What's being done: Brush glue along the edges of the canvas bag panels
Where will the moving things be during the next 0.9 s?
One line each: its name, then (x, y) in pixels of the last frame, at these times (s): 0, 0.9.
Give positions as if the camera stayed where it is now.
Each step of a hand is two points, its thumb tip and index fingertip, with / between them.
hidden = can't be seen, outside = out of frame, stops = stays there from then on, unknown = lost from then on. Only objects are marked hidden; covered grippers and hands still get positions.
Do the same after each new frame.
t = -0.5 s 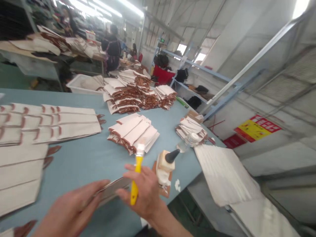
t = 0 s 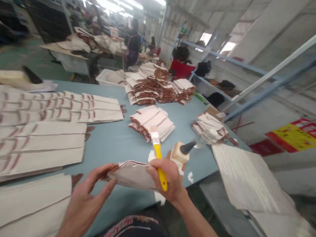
yellow-handled glue brush: (159, 158) (157, 176)
bunch of cream canvas panels with brown trim: (134, 175) (130, 194)
left hand: (111, 177)/(110, 167) (106, 188)/(108, 177)
right hand: (147, 168)/(145, 171) (148, 181)/(146, 186)

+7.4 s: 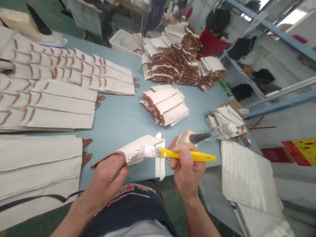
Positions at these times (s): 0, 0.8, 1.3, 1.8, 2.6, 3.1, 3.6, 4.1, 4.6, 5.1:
yellow-handled glue brush: (175, 155) (166, 157) (159, 163) (166, 161) (164, 176) (175, 163) (170, 172) (168, 163) (136, 206) (144, 143)
bunch of cream canvas panels with brown trim: (131, 151) (132, 148) (138, 149) (131, 151) (131, 156) (136, 157) (139, 173) (136, 179) (131, 164) (131, 180)
left hand: (124, 161)/(126, 173) (124, 163)/(128, 174) (123, 166)/(127, 179) (125, 168)/(131, 175) (126, 172)/(134, 175) (130, 162)/(128, 158) (126, 178)/(127, 156) (124, 174)/(124, 159) (126, 176)/(120, 161) (128, 181)/(124, 164)
right hand: (181, 150)/(170, 154) (169, 147)/(162, 159) (168, 148)/(160, 160) (171, 149)/(164, 162) (159, 165)/(157, 180) (184, 154)/(174, 161) (164, 178)/(157, 172) (168, 173)/(160, 166) (131, 224)/(118, 210) (146, 142)/(137, 138)

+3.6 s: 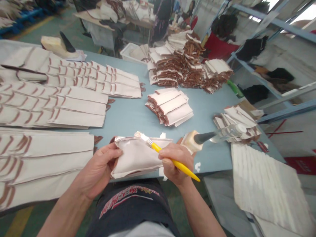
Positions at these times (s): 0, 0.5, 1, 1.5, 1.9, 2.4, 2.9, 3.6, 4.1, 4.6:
yellow-handled glue brush: (165, 155) (161, 143) (132, 171) (142, 130) (163, 117) (170, 161) (144, 172) (157, 145) (157, 142) (148, 138)
bunch of cream canvas panels with brown trim: (138, 157) (135, 158) (132, 148) (131, 159) (141, 150) (128, 161) (130, 148) (133, 152) (134, 149) (131, 144)
left hand: (128, 160)/(130, 145) (125, 154)/(127, 146) (127, 156)/(123, 146) (128, 157)/(127, 148) (128, 163)/(129, 169) (127, 161)/(130, 170) (126, 159)/(132, 163) (128, 148)/(126, 145) (131, 148)/(129, 143) (130, 145)/(127, 140)
right hand: (159, 159)/(154, 156) (161, 152)/(154, 145) (127, 180)/(118, 173) (144, 128)/(137, 125) (161, 111)/(156, 114) (165, 160)/(157, 160) (149, 171)/(139, 172) (159, 141)/(150, 144) (153, 140)/(146, 142) (150, 141)/(143, 141)

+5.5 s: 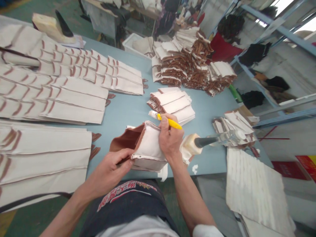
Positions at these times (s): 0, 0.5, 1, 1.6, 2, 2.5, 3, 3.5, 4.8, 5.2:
yellow-handled glue brush: (165, 120) (158, 161) (162, 141) (163, 149) (170, 141) (173, 142) (159, 138) (165, 139) (172, 138) (160, 159)
bunch of cream canvas panels with brown trim: (144, 147) (132, 163) (134, 146) (130, 141) (142, 156) (146, 158) (142, 159) (142, 158) (140, 156) (141, 151)
left hand: (134, 158)/(136, 165) (128, 154)/(133, 160) (126, 152)/(130, 159) (129, 152)/(129, 159) (136, 147)/(138, 145) (140, 152)/(140, 149) (138, 157)/(139, 148) (136, 157)/(135, 150) (133, 162)/(140, 166) (132, 161)/(132, 172)
right hand: (167, 119)/(161, 118) (162, 155)/(152, 157) (167, 134)/(154, 142) (168, 142)/(157, 150) (180, 132)/(168, 141) (174, 140)/(163, 142) (163, 132)/(154, 136) (174, 138)/(162, 138) (174, 129)/(164, 133) (165, 151)/(154, 158)

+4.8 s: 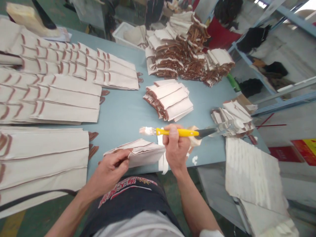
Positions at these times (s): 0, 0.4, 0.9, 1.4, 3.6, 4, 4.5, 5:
yellow-handled glue brush: (169, 132) (158, 154) (164, 153) (162, 139) hidden (159, 154) (168, 152) (159, 147)
bunch of cream canvas panels with brown trim: (138, 152) (139, 147) (131, 143) (128, 139) (131, 135) (122, 134) (128, 136) (129, 139)
left hand: (131, 159)/(138, 163) (130, 158)/(130, 169) (125, 157)/(126, 169) (128, 149)/(131, 156) (123, 151)/(130, 157) (123, 152)/(132, 154) (118, 151)/(125, 157) (119, 155)/(123, 163)
right hand: (170, 123)/(161, 127) (162, 145)/(151, 153) (163, 143)/(154, 152) (167, 128)/(157, 141) unknown

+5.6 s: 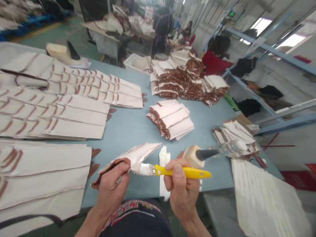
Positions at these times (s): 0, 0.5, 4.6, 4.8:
yellow-handled glue brush: (170, 171) (161, 144) (198, 149) (171, 136)
bunch of cream canvas panels with brown trim: (131, 159) (137, 151) (172, 105) (172, 105)
bunch of cream canvas panels with brown trim: hidden hidden (148, 124) (140, 142)
left hand: (126, 168)/(131, 174) (134, 150)/(145, 152) (151, 132)/(141, 135) (141, 154)/(128, 159)
right hand: (175, 163)/(163, 170) (151, 149)/(150, 146) (177, 149)/(178, 144) (160, 141)/(159, 135)

